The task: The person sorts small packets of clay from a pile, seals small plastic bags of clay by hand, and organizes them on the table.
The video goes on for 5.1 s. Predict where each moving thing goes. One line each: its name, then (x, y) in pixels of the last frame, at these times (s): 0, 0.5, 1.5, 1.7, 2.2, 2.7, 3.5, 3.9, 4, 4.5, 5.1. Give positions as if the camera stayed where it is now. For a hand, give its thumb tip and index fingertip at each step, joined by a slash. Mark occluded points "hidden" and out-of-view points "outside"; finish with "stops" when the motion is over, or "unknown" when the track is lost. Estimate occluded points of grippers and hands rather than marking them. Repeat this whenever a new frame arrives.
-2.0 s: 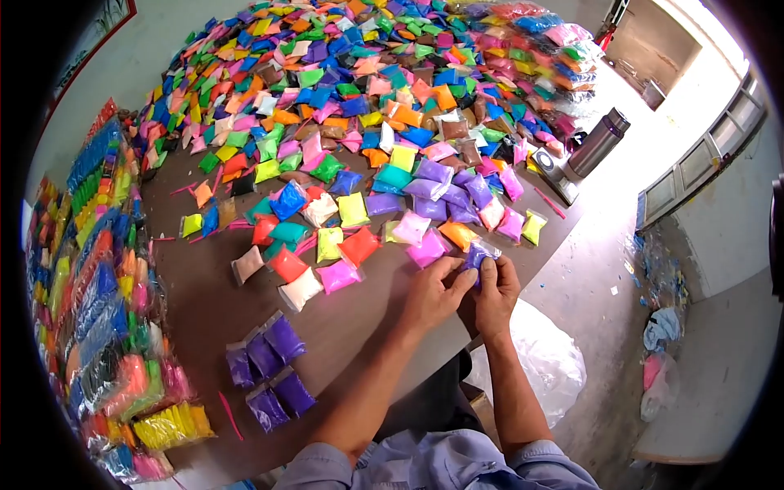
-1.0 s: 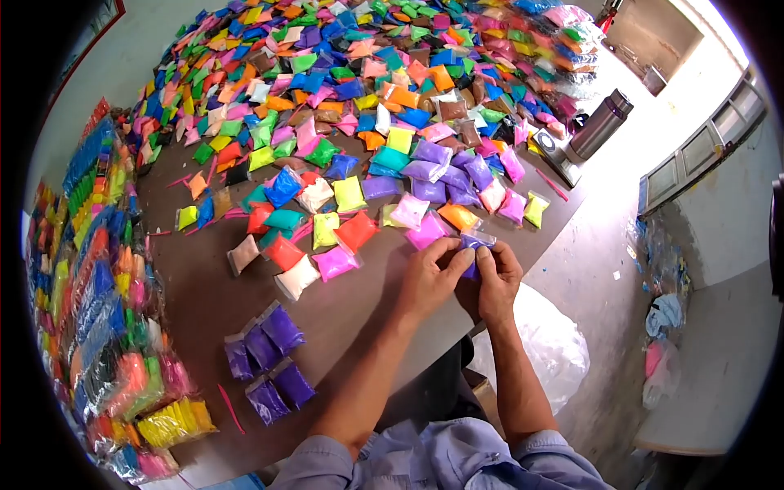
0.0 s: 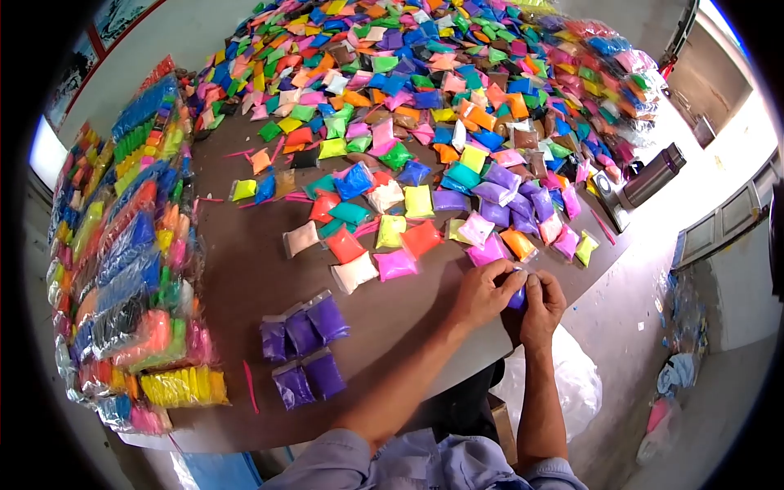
small purple clay packet: (518, 293) (523, 288) (528, 273) (526, 274) (523, 278) (519, 284) (517, 294) (514, 293) (521, 293) (525, 279) (529, 276)

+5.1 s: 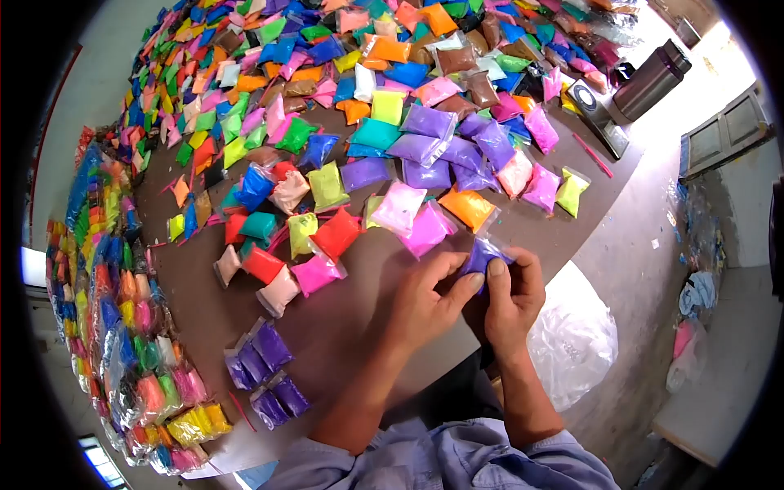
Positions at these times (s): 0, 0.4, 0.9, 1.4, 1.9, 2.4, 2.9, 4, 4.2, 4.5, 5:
small purple clay packet: (483, 260) (485, 263) (474, 284) (439, 328) (445, 319) (447, 309) (450, 307) (439, 302) (436, 304) (439, 308) (442, 314)
left hand: (475, 278)/(473, 262) (478, 280)/(471, 266) (478, 271)/(474, 272) (432, 306)/(435, 308) (435, 312)/(436, 304) (440, 313)/(443, 308) (441, 315)/(440, 308) (444, 318)/(439, 306) (441, 320)/(435, 310) (439, 316)/(435, 302) (438, 316)/(434, 303)
right hand: (494, 263)/(499, 250) (497, 268)/(502, 253) (492, 267)/(490, 261) (448, 308)/(449, 302) (458, 308)/(456, 301) (462, 302)/(461, 297) (466, 301)/(467, 295) (464, 297)/(464, 288) (460, 301)/(458, 287) (459, 303)/(461, 295) (455, 304)/(454, 299)

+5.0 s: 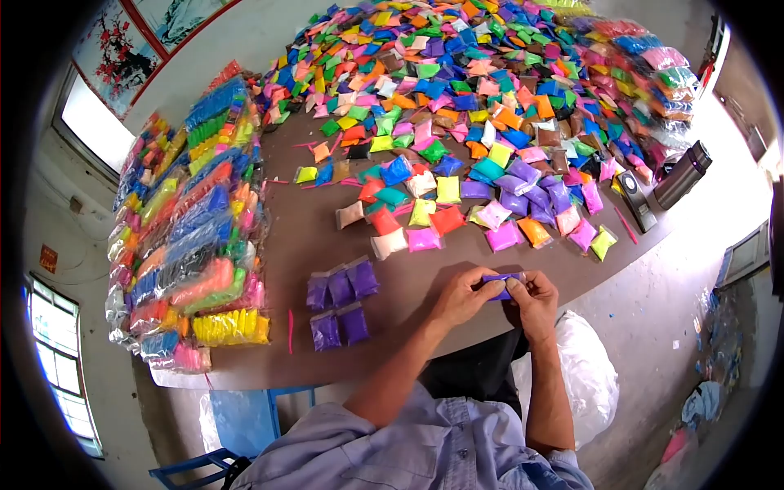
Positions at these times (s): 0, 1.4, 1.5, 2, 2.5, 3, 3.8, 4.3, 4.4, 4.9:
small purple clay packet: (501, 287) (500, 288) (500, 287) (506, 283) (503, 282) (499, 284) (494, 290) (490, 293) (487, 289) (474, 299)
left hand: (499, 286)/(497, 280) (500, 285)/(500, 282) (501, 287)/(500, 282) (502, 290)/(502, 281) (503, 293)/(502, 285) (501, 288)/(500, 281) (496, 285)/(494, 281) (493, 278)/(492, 278) (487, 274)/(489, 274) (472, 285)/(475, 287)
right hand: (512, 280)/(512, 278) (512, 281)/(511, 280) (514, 279)/(513, 277) (517, 279)/(517, 272) (515, 279)/(516, 271) (510, 284)/(511, 276) (506, 287)/(507, 280) (502, 288)/(502, 282) (500, 289)/(501, 283) (484, 295)/(484, 288)

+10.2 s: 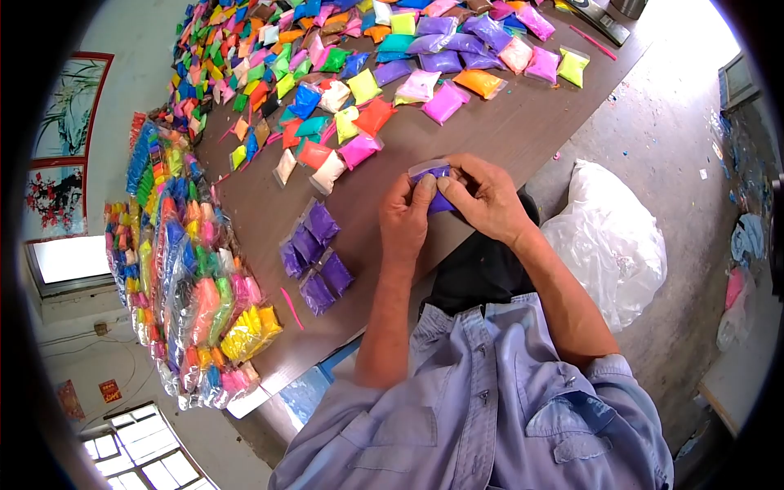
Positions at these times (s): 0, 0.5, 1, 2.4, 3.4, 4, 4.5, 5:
small purple clay packet: (435, 186) (439, 181) (442, 174) (442, 177) (434, 186) (399, 229) (335, 275) (328, 276)
left hand: (431, 177)/(438, 174) (435, 180)/(439, 189) (440, 183)/(441, 190) (434, 183)/(436, 178) (422, 181)/(425, 182) (313, 248)/(324, 245) (253, 298)/(267, 295) (267, 291)/(278, 291)
right hand: (448, 178)/(444, 168) (450, 179)/(446, 162) (453, 176)/(448, 159) (450, 176)/(447, 162) (464, 149)/(457, 169) (396, 214)/(402, 210) (330, 263)/(341, 261) (323, 262)/(335, 258)

